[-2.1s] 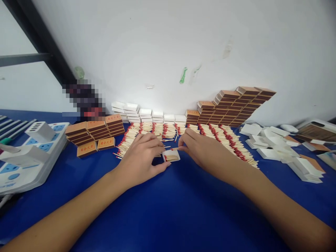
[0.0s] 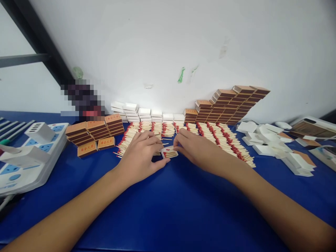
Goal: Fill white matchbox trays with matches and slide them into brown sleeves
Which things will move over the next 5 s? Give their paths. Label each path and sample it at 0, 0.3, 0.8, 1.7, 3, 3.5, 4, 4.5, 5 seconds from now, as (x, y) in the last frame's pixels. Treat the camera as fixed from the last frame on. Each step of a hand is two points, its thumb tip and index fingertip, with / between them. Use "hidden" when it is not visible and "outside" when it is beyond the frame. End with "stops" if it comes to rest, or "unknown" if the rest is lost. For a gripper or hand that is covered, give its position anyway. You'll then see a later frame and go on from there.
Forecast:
red-tipped match: hidden hidden hidden hidden (173, 141) (174, 143) (169, 150) hidden hidden
right hand: (178, 147)/(178, 151) (171, 140)/(173, 142) (171, 138)/(172, 140) (171, 138)/(173, 140) (179, 140)/(181, 143) (178, 142)/(180, 145) (177, 147)/(177, 150) stops

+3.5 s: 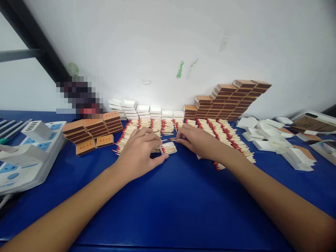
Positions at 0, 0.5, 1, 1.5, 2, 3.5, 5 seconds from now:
red-tipped match: (173, 139) (168, 147) hidden hidden hidden hidden hidden
right hand: (177, 139)/(180, 142) (177, 144)/(176, 147) (177, 146)/(177, 148) (176, 145)/(178, 147) (178, 142)/(181, 146) (182, 137)/(183, 140) (171, 135)/(170, 137)

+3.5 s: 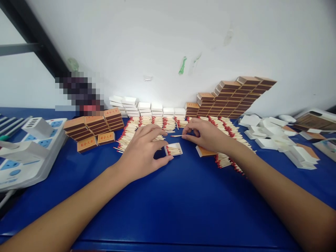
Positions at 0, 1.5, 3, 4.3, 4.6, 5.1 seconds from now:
right hand: (183, 135)/(185, 137) (172, 132)/(172, 134) (172, 132)/(172, 134) (172, 130)/(174, 133) (174, 132)/(175, 133) (177, 131)/(178, 134)

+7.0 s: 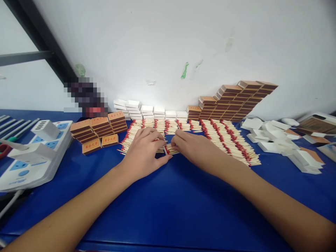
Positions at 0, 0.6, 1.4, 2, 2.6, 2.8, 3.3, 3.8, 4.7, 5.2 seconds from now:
red-tipped match: hidden hidden hidden hidden (182, 152) (182, 152) (190, 156) (172, 148) hidden hidden
right hand: (180, 147)/(178, 150) (177, 134)/(174, 136) (180, 134)/(180, 137) (175, 136)/(176, 138) (182, 142)/(182, 145) (184, 140)/(184, 143) (195, 152)/(197, 156) (179, 146)/(178, 149) (184, 141)/(184, 147) (176, 145)/(173, 148)

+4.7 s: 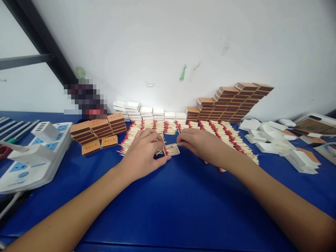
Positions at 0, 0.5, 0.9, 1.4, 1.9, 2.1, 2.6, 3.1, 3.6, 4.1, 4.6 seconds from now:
white matchbox tray: (171, 150) (170, 150) (171, 150) (172, 150) (171, 150) (172, 150) (172, 151) (172, 150) (173, 150) (172, 150) (160, 129)
left hand: (170, 156)/(167, 148) (170, 155)/(167, 149) (169, 155)/(166, 150) (169, 156)/(166, 150) (170, 156)/(166, 149) (170, 155)/(167, 149) (169, 156)/(166, 150) (170, 156)/(167, 149) (170, 156)/(168, 149) (170, 155)/(167, 148) (160, 133)/(156, 127)
right hand: (183, 142)/(183, 148) (175, 146)/(171, 149) (174, 134)/(170, 135) (173, 135)/(174, 137) (178, 147)/(180, 149) (175, 140)/(175, 142) (173, 134)/(172, 135) (177, 135)/(179, 137) (174, 138)/(175, 141) (173, 134)/(170, 134) (169, 147)/(169, 149)

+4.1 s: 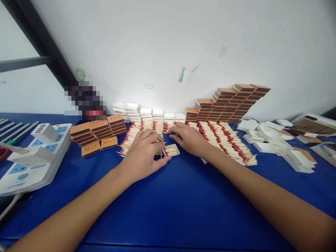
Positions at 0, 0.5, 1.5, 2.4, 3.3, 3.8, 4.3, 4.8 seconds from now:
white matchbox tray: (172, 150) (160, 130) (160, 131) (162, 133) (172, 148) (174, 150) (177, 152) (177, 151)
brown matchbox sleeve: (204, 161) (204, 161) (204, 161) (204, 161) hidden hidden (209, 157) (194, 149)
red-tipped match: hidden (162, 155) (158, 155) (157, 156) (171, 144) hidden hidden hidden
left hand: (170, 156)/(167, 149) (160, 134)/(155, 128) (160, 135)/(155, 129) (160, 138)/(155, 131) (170, 154)/(167, 146) (172, 156)/(170, 148) (174, 158)/(174, 148) (173, 157)/(174, 147)
right hand: (172, 135)/(169, 135) (169, 148)/(169, 150) (161, 155)/(160, 156) (162, 156)/(163, 157) (180, 143)/(178, 145) (176, 144)/(177, 147) (213, 161)/(207, 153) (194, 157)/(192, 149)

